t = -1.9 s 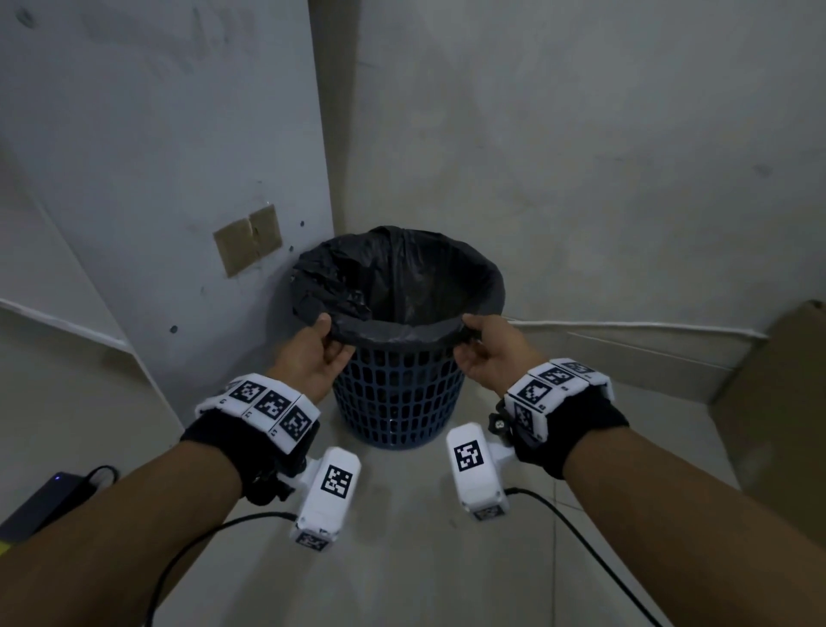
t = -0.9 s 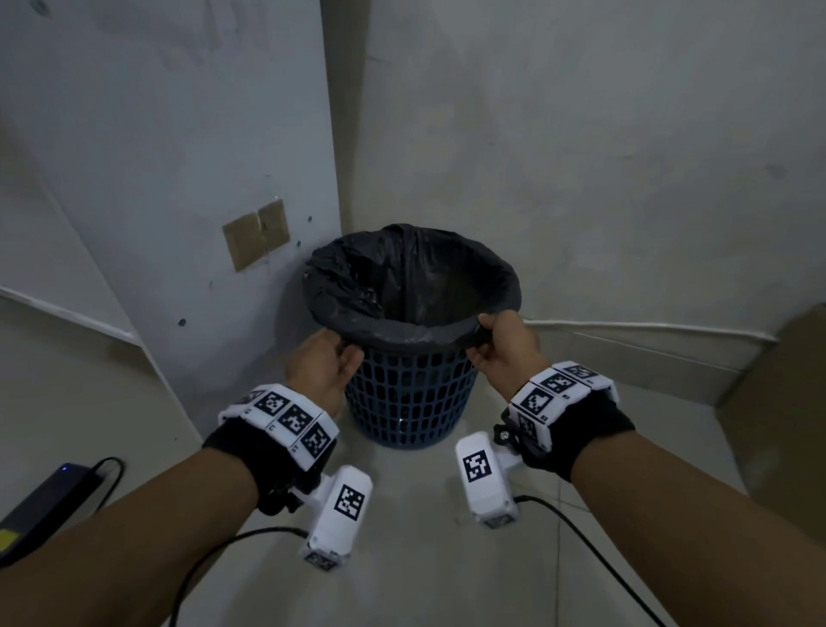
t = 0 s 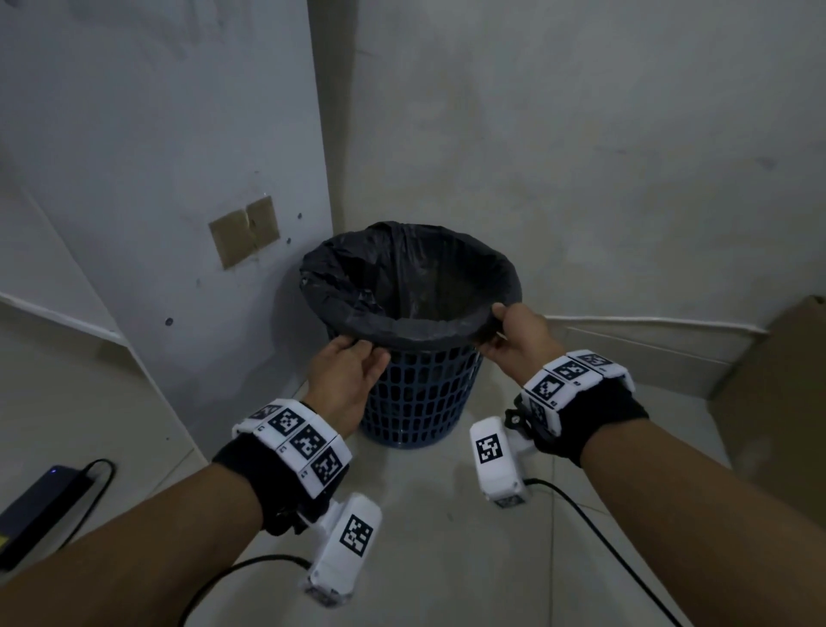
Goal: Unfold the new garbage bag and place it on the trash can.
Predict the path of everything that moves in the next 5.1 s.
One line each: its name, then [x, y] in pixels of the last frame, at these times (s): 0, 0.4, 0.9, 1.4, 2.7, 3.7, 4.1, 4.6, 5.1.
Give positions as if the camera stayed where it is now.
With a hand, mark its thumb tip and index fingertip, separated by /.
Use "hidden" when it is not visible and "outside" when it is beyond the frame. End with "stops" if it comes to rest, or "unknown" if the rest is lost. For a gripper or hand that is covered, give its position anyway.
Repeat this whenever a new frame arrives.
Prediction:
black garbage bag: [410, 283] [410, 283] [411, 282] [405, 279] [403, 280] [401, 280] stops
blue mesh trash can: [414, 381] [416, 383] [421, 381] [420, 379] [420, 385] [415, 385] [410, 385] [408, 397] [407, 395]
left hand: [368, 339]/[373, 327] [375, 340]/[382, 332] [398, 341]/[398, 332] [406, 334]/[387, 321] [418, 330]/[425, 340] [415, 323]/[412, 341] [415, 324]/[411, 344] [414, 325]/[414, 337] [413, 324]/[414, 334]
right hand: [488, 312]/[485, 304] [483, 314]/[482, 308] [488, 312]/[479, 309] [465, 331]/[460, 320] [449, 347]/[441, 345] [431, 352]/[437, 355] [430, 353]/[438, 353] [417, 360]/[418, 361] [430, 343]/[423, 342]

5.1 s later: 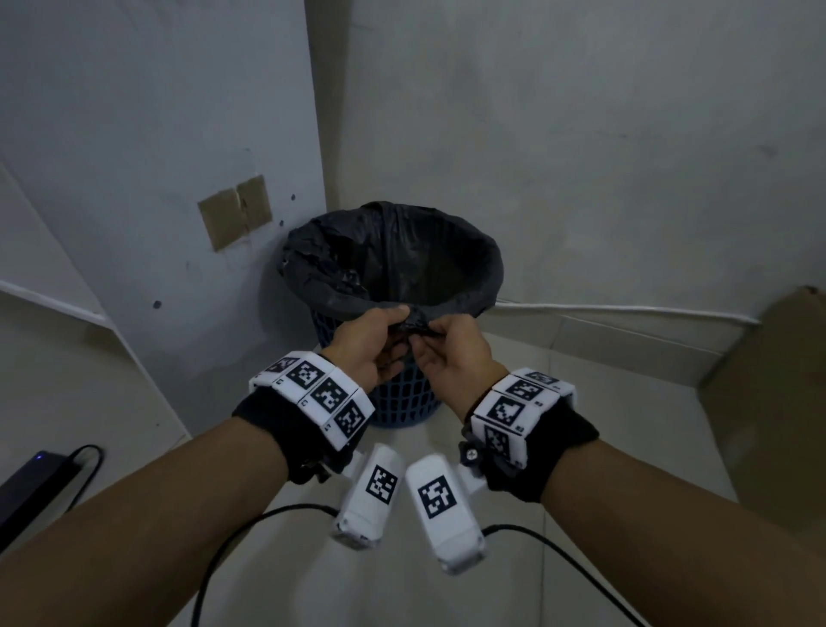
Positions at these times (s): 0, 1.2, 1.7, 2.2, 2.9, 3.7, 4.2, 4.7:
black garbage bag: [392, 261] [393, 264] [391, 264] [389, 262] [390, 263] [390, 262] [384, 267] [379, 271]
blue mesh trash can: [404, 381] [404, 389] [403, 381] [408, 377] [402, 379] [407, 373] [384, 368] [391, 370]
left hand: [411, 309]/[412, 320] [417, 314]/[425, 332] [416, 318]/[418, 335] [412, 318]/[414, 319] [409, 317]/[413, 319] [402, 312]/[394, 319] [329, 304]/[314, 306] [348, 296]/[367, 330]
right hand: [428, 329]/[421, 328] [435, 334]/[419, 341] [420, 344]/[420, 343] [451, 330]/[443, 328] [430, 334]/[420, 330] [427, 318]/[425, 316] [470, 291]/[450, 336] [452, 288]/[449, 312]

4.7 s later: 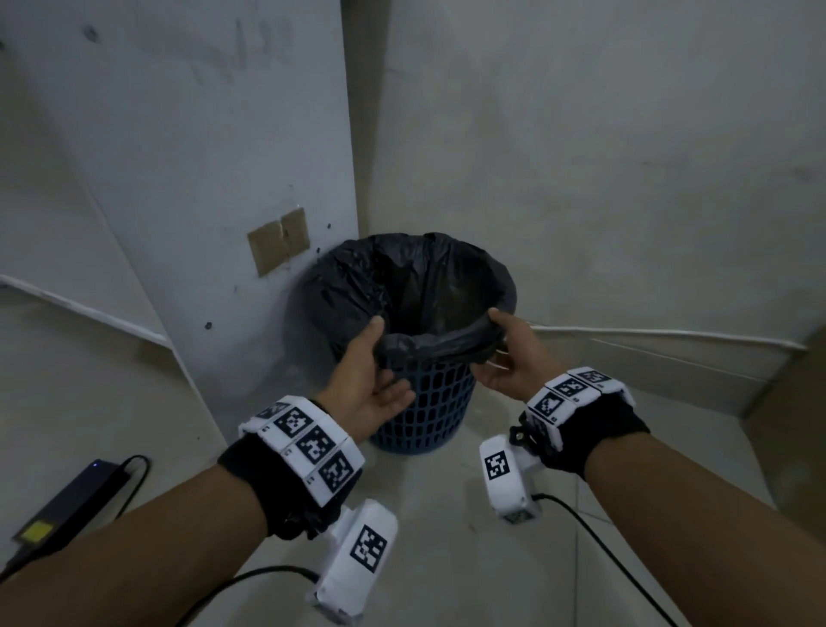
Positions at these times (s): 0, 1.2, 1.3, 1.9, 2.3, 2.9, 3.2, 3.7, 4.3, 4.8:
black garbage bag: [409, 296] [395, 296] [392, 296] [396, 299] [405, 303] [405, 300] [403, 299] stops
blue mesh trash can: [419, 390] [406, 395] [407, 397] [402, 398] [408, 401] stops
left hand: [380, 319]/[396, 351] [365, 321]/[371, 344] [371, 331]/[375, 345] [340, 328]/[344, 332] [329, 328]/[346, 329] [348, 356]/[346, 343] [366, 361]/[354, 349] [387, 361]/[390, 357] [410, 353]/[414, 360] [405, 355]/[410, 356]
right hand: [479, 312]/[476, 335] [440, 337]/[440, 339] [434, 339]/[434, 342] [508, 304]/[499, 324] [484, 318]/[479, 325] [474, 347]/[465, 336] [452, 357]/[451, 347] [439, 359]/[437, 357] [424, 359]/[421, 361] [411, 355]/[415, 359]

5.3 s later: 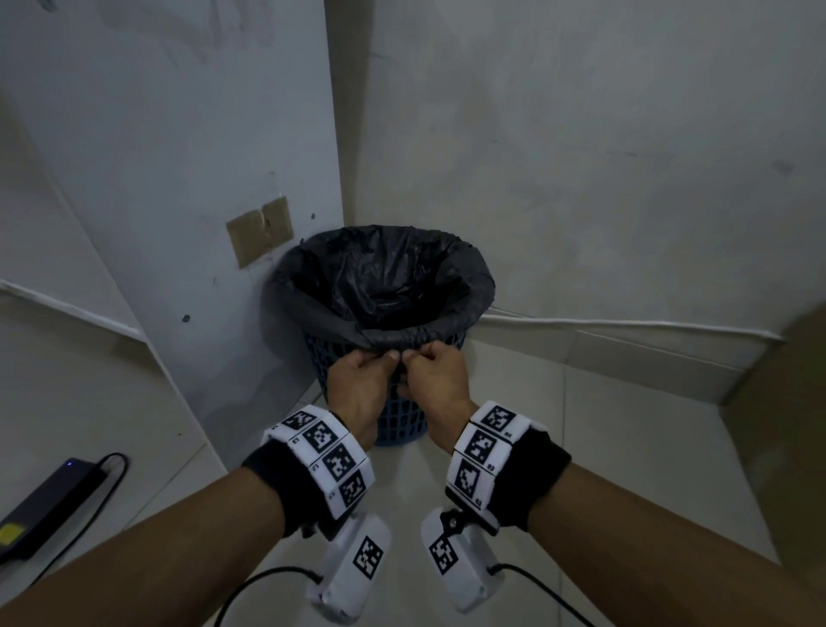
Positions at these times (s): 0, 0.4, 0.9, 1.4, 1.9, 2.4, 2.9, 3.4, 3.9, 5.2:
black garbage bag: [385, 284] [388, 286] [387, 288] [393, 289] [398, 288] [398, 288] [403, 285] [405, 282] [399, 282] [405, 284]
left hand: [394, 352]/[397, 350] [391, 355]/[401, 360] [400, 359]/[406, 363] [409, 359]/[416, 367] [391, 348]/[398, 364] [407, 357]/[405, 358] [383, 354]/[383, 336] [401, 342]/[406, 321] [404, 333]/[414, 329] [377, 326]/[391, 331]
right hand: [401, 350]/[399, 362] [401, 358]/[404, 368] [400, 361]/[410, 372] [414, 372]/[414, 388] [421, 363]/[417, 368] [408, 354]/[413, 362] [423, 354]/[436, 357] [431, 350]/[436, 354] [434, 350]/[433, 370] [465, 351]/[446, 350]

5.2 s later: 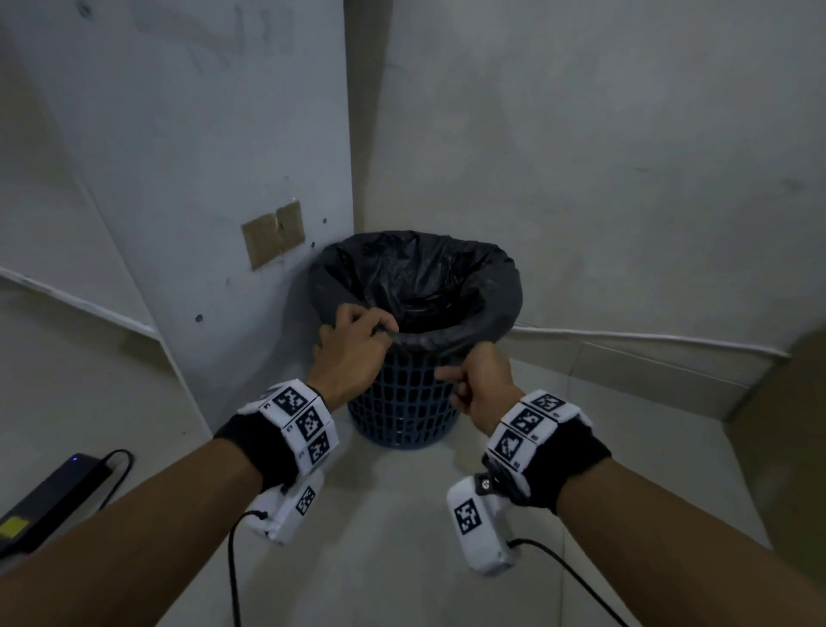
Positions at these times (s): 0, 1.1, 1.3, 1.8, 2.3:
black garbage bag: [416, 291] [409, 298] [410, 301] [418, 279] [434, 250]
blue mesh trash can: [407, 388] [403, 391] [404, 396] [417, 368] hidden
left hand: [386, 331]/[401, 336] [344, 297]/[296, 289] [334, 315]/[301, 290] [354, 283]/[314, 301] [372, 238]/[343, 249]
right hand: [473, 359]/[454, 357] [473, 308]/[509, 294] [479, 307]/[505, 307] [486, 309]/[524, 323] [483, 301]/[514, 285]

